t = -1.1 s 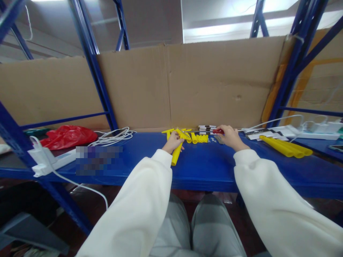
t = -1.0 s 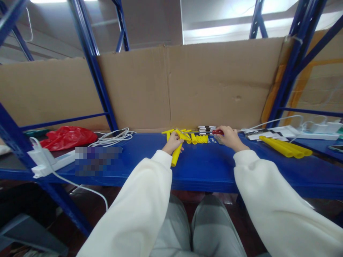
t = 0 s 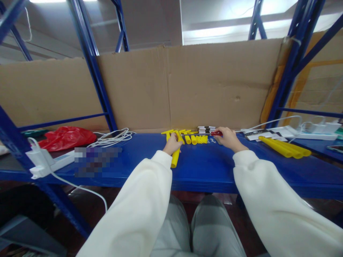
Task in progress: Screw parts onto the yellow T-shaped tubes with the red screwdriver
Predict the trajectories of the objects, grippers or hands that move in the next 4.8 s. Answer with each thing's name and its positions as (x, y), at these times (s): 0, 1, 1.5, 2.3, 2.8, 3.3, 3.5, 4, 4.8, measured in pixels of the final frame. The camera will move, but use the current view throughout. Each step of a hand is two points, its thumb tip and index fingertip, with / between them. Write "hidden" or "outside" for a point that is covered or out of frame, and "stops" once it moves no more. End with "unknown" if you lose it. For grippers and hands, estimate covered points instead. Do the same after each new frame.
right hand: (215, 135)/(212, 133) (215, 137)/(212, 135) (216, 133)/(213, 132) (215, 135)/(214, 132) (216, 136)/(214, 136) (214, 139)/(214, 138) (215, 140)/(214, 140) (215, 141)/(215, 142) (215, 143)/(215, 142)

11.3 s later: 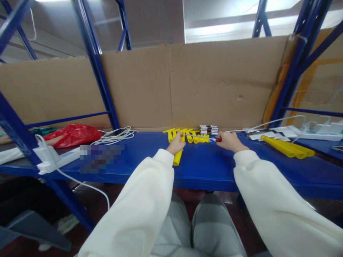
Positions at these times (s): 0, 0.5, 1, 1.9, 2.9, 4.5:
red screwdriver: (213, 139) (213, 138) (214, 139) (214, 138) (209, 147) (208, 152)
right hand: (218, 141)/(218, 140) (219, 141)/(217, 140) (219, 142)/(218, 141) (220, 140)/(219, 138) (211, 150)/(213, 148) (190, 135)/(191, 136)

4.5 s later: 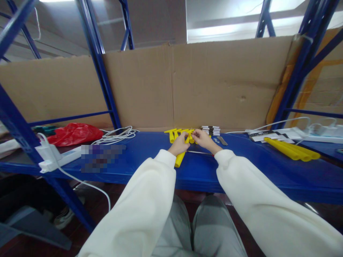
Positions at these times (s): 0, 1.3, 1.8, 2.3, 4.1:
yellow T-shaped tube: (183, 151) (185, 148) (210, 142) (209, 141) (182, 139)
left hand: (188, 144)/(190, 135) (191, 140)/(192, 132) (215, 134)/(217, 134) (214, 134)/(215, 134) (183, 139)/(193, 130)
right hand: (191, 136)/(192, 137) (221, 137)/(219, 136) (225, 125)/(222, 127) (224, 126)/(221, 128) (213, 142)/(212, 140)

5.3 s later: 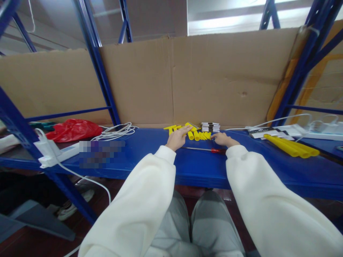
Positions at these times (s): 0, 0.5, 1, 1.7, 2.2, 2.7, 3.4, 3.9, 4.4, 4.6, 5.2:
gray metal blade: hidden hidden hidden hidden hidden hidden hidden (205, 130) (217, 134) (221, 135) (221, 136)
left hand: (184, 135)/(193, 127) (183, 135)/(193, 127) (183, 135)/(193, 127) (183, 136)/(193, 127) (184, 136)/(195, 130) (187, 140)/(199, 136) stops

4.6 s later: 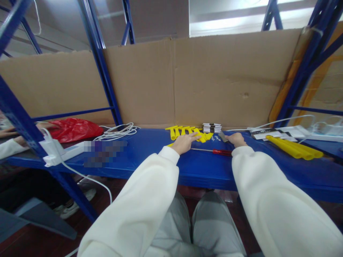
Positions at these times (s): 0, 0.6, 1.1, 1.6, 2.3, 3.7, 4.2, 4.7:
small yellow plate: hidden hidden hidden (201, 137) (202, 137) (204, 129) (210, 134) (207, 136)
right hand: (223, 136)/(228, 137) (223, 136)/(228, 136) (222, 134)/(224, 134) (203, 140)/(197, 132) (202, 138)/(193, 133) (206, 132)/(203, 133) (208, 134)/(209, 133) (208, 137)/(207, 137)

